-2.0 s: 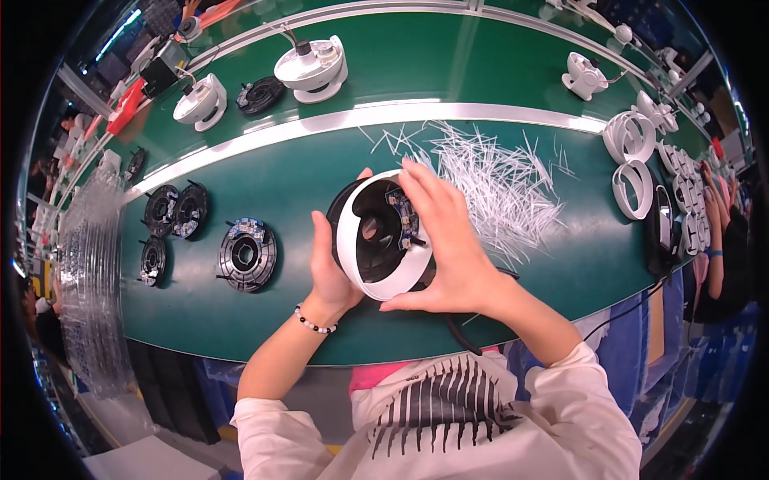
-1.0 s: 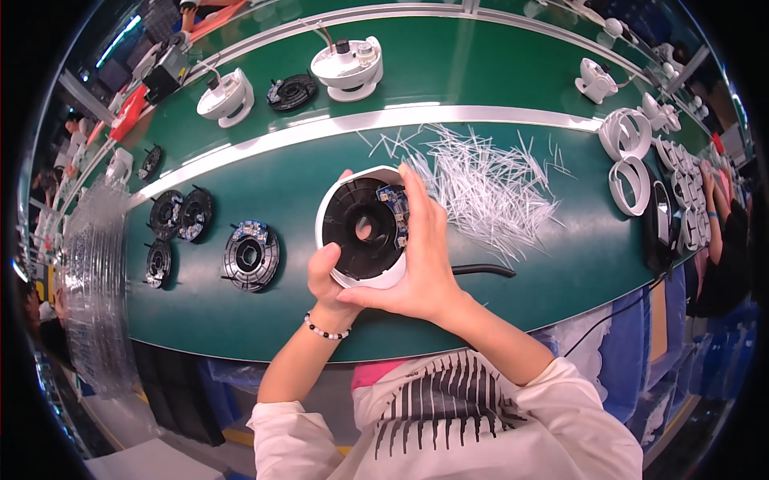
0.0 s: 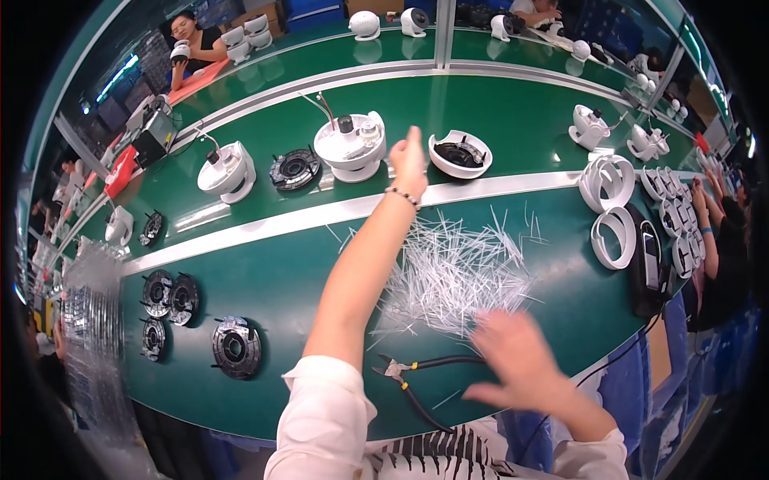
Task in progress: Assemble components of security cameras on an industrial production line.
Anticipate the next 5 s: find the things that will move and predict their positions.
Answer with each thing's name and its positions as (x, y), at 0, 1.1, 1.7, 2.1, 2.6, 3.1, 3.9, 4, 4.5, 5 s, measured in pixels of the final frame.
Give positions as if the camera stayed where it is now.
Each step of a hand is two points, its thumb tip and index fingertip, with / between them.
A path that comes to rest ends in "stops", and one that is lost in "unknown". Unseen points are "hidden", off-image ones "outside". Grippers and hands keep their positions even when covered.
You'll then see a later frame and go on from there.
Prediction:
black and yellow cutting pliers: (415, 378) (577, 296) (550, 269) (539, 264) (570, 228) (562, 237) (545, 249) (546, 245) (563, 252) (553, 253)
white camera base with wires: (351, 145) (469, 230) (508, 271) (518, 263) (497, 140) (600, 151) stops
white camera base with wires: (227, 172) (227, 172) (227, 172) (227, 172) (227, 172) (227, 172) (227, 172) (350, 132) (445, 178) (491, 213)
black disc with circuit board: (294, 169) (294, 169) (294, 169) (294, 169) (294, 169) (406, 145) (295, 271) stops
left hand: (422, 129)/(419, 140) (414, 246)/(420, 185) (430, 263)/(439, 196) (438, 250)/(441, 182) (473, 148)/(472, 135) (414, 163)/(404, 145) (375, 146)/(361, 169) (360, 131)/(367, 156) (428, 210)/(432, 178) (455, 247)/(465, 197)
right hand: (489, 384)/(494, 331) (557, 309)/(579, 267) (538, 285)/(559, 238) (533, 281)/(546, 241) (552, 249)/(573, 219) (545, 261)/(566, 226) (532, 271)/(549, 233) (534, 267)/(552, 230) (582, 269)/(522, 255) (560, 266)/(521, 259)

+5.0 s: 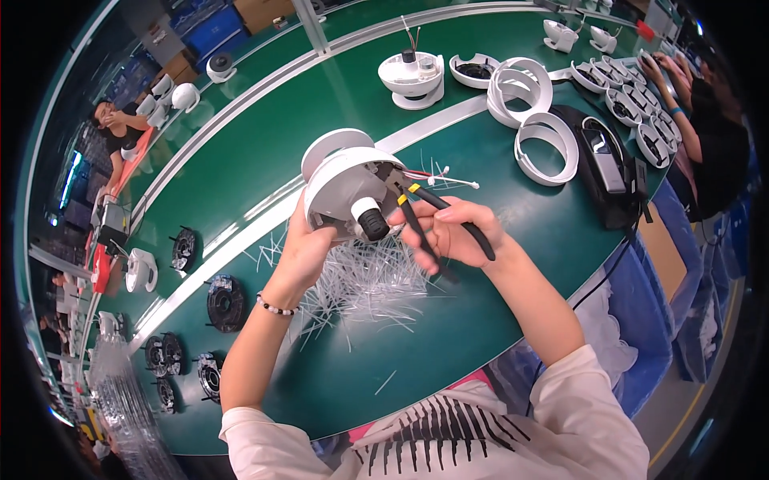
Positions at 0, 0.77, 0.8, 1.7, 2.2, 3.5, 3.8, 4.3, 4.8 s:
black and yellow cutting pliers: (418, 202) (418, 248) (417, 245) (435, 250) (419, 301) (349, 378) (335, 384) stops
white camera base with wires: (352, 186) (263, 114) (256, 112) (263, 135) (293, 136) stops
black disc with circuit board: (183, 251) (183, 251) (183, 251) (183, 251) (206, 219) (227, 332) (224, 341) (206, 357) (203, 348)
white plastic ring cover: (547, 149) (547, 149) (547, 149) (547, 149) (547, 149) (547, 149) (547, 149) (550, 144) (334, 372)
left hand: (336, 232)/(334, 179) (280, 147)/(249, 122) (276, 146)/(242, 121) (299, 129)/(307, 129) (227, 205)/(214, 192) (231, 330)/(223, 312) (229, 336)/(223, 316) (248, 331)/(238, 312) (251, 330)/(230, 312)
right hand: (441, 210)/(396, 219) (464, 268)/(406, 269) (467, 266)/(407, 267) (497, 266)/(450, 272) (475, 322)/(411, 303) (375, 390)/(349, 361) (481, 181)/(488, 162) (549, 150)/(559, 153) (337, 383)/(362, 390)

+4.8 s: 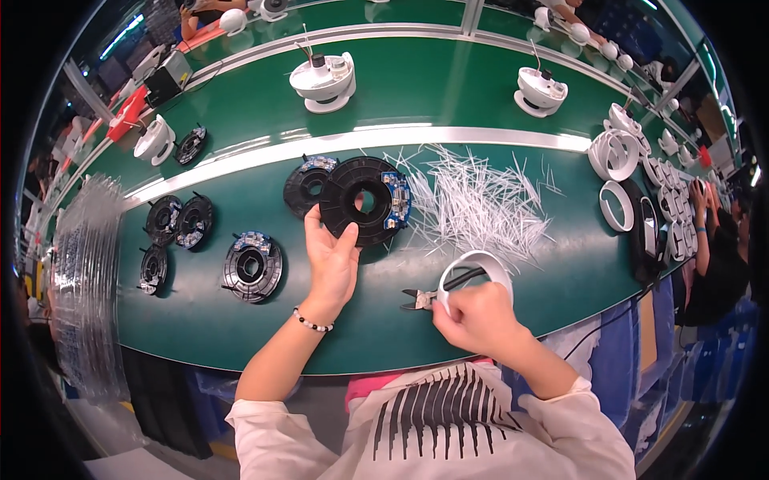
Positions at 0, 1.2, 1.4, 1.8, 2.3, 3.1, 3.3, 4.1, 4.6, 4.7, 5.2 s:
black and yellow cutting pliers: (428, 299) (428, 299) (428, 299) (428, 299) (428, 299) (428, 299) (428, 299) (428, 299) (439, 312) (439, 309) (497, 312)
white camera base with wires: (323, 82) (323, 82) (323, 82) (323, 82) (323, 82) (323, 82) (323, 82) (323, 82) (323, 82) (323, 82) (508, 73)
black disc with circuit board: (364, 200) (380, 247) (377, 247) (367, 243) (378, 241) (416, 242) (429, 233) (531, 152) (475, 75) (505, 78) (505, 78)
white plastic ring cover: (476, 286) (392, 239) (380, 246) (368, 242) (385, 243) (424, 240) (440, 230) (531, 153) (469, 77) (499, 80) (499, 80)
left hand: (357, 223)/(333, 196) (339, 215)/(386, 209) (329, 222)/(375, 209) (306, 232)/(372, 202) (297, 217)/(370, 190) (373, 223)/(404, 197) (362, 193)/(400, 183) (391, 131)/(406, 131) (369, 72)/(372, 83) (380, 65)/(369, 69) (490, 81)/(488, 88)
right hand: (441, 307)/(463, 320) (385, 302)/(410, 187) (367, 310)/(395, 201) (356, 304)/(407, 188) (359, 303)/(413, 172) (393, 292)/(430, 187) (412, 290)/(420, 230) (458, 282)/(459, 236) (465, 359)/(467, 300) (467, 356)/(467, 301) (514, 334)/(517, 303)

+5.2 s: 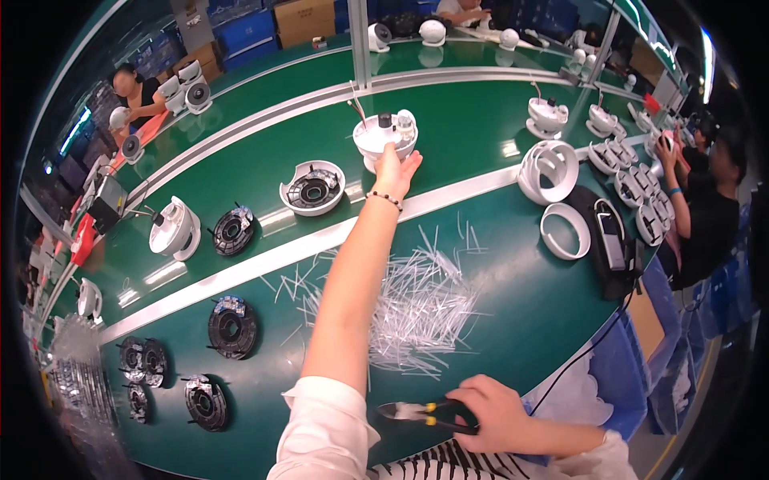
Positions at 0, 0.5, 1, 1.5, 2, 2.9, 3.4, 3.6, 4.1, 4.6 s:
black and yellow cutting pliers: (430, 414) (552, 253) (502, 228) (520, 224) (545, 202) (523, 249) (505, 249) (509, 248) (485, 267) (486, 256)
white camera base with wires: (386, 139) (422, 173) (438, 247) (475, 256) (463, 221) (568, 131) stops
white camera base with wires: (174, 229) (174, 229) (174, 229) (174, 229) (174, 229) (174, 229) (174, 229) (174, 229) (174, 229) (289, 165)
black disc with circuit board: (314, 190) (314, 190) (314, 190) (314, 190) (366, 170) (435, 149) (520, 146) stops
black disc with circuit board: (234, 230) (234, 230) (234, 230) (234, 230) (234, 230) (234, 230) (317, 196) (255, 241) (187, 337) (188, 348)
white plastic ring cover: (314, 191) (314, 191) (314, 191) (314, 191) (314, 191) (434, 150) (520, 148) stops
left hand: (392, 139)/(396, 145) (405, 212)/(412, 179) (406, 286)/(418, 243) (432, 283)/(443, 241) (426, 239)/(408, 186) (421, 174)/(413, 153) (308, 209)/(305, 203) (233, 243)/(233, 239) (180, 317)/(182, 307) (309, 165)/(317, 165)
right hand: (460, 425)/(453, 398) (569, 275)/(575, 226) (526, 240)/(525, 185) (539, 243)/(544, 192) (552, 228)/(563, 197) (513, 252)/(522, 219) (503, 253)/(504, 227) (507, 253)/(509, 226) (492, 270)/(493, 242) (491, 268)/(495, 236)

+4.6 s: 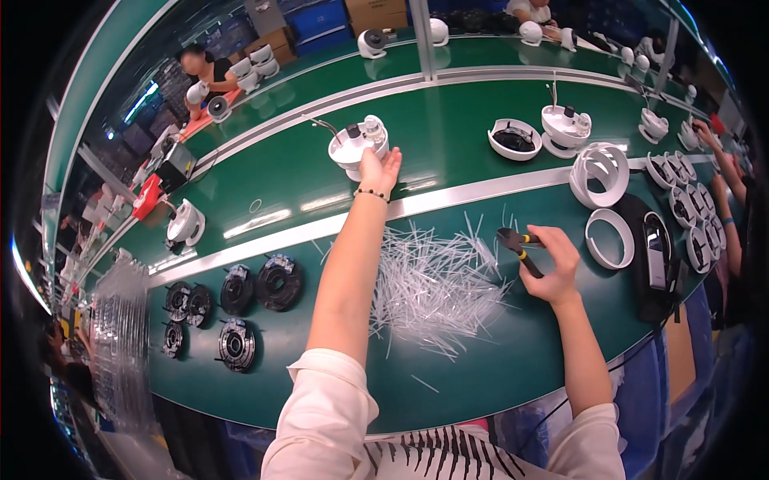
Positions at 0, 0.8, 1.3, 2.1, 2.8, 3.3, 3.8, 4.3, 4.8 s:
black and yellow cutting pliers: (523, 247) (498, 227) (453, 244) (469, 256) (414, 414) (394, 401) (388, 398) stops
white camera base with wires: (358, 146) (429, 248) (396, 190) (369, 145) (383, 147) stops
black disc with circuit board: (279, 282) (279, 282) (279, 282) (279, 282) (279, 282) (282, 284) (255, 332) (303, 330) (304, 344)
white plastic ring cover: (609, 239) (609, 239) (609, 239) (609, 239) (609, 239) (609, 239) (610, 238) (576, 302) (526, 309)
left hand: (374, 148)/(383, 149) (396, 278)/(404, 219) unknown
right hand: (527, 260)/(533, 228) (529, 260)/(537, 214) (499, 274)/(487, 226) (482, 276)/(490, 242) (435, 427)/(426, 396) (409, 421)/(403, 391) (599, 272)/(608, 255) (542, 311)/(563, 292) (490, 351)/(540, 267)

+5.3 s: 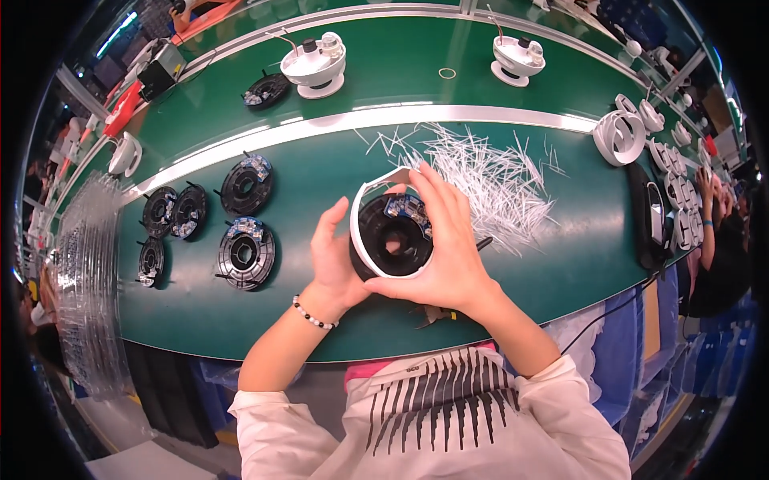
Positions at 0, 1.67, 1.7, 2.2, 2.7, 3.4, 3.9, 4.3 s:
black and yellow cutting pliers: (445, 313) (445, 313) (445, 313) (445, 313) (445, 313) (560, 199) (595, 111) (554, 88)
white camera base with wires: (314, 64) (314, 64) (314, 64) (314, 64) (314, 64) (314, 64) (490, 58) (523, 85)
black disc with circuit board: (392, 238) (355, 231) (356, 227) (299, 256) (256, 94) (354, 48) stops
white plastic ring cover: (394, 226) (356, 231) (356, 227) (314, 246) (261, 96) (352, 49) stops
left hand: (341, 193)/(401, 190) (300, 198)/(380, 189) (301, 198)/(379, 187) (334, 185)/(374, 172) (243, 92)/(259, 89) (445, 60)/(445, 81) (458, 90)/(458, 76) (478, 119)/(473, 94)
right hand: (377, 282)/(417, 171) (382, 295)/(379, 177) (380, 293)/(382, 175) (390, 279)/(433, 173) (490, 330)/(468, 255) (568, 242)/(538, 203) (597, 164)/(613, 109) (573, 131)/(579, 77)

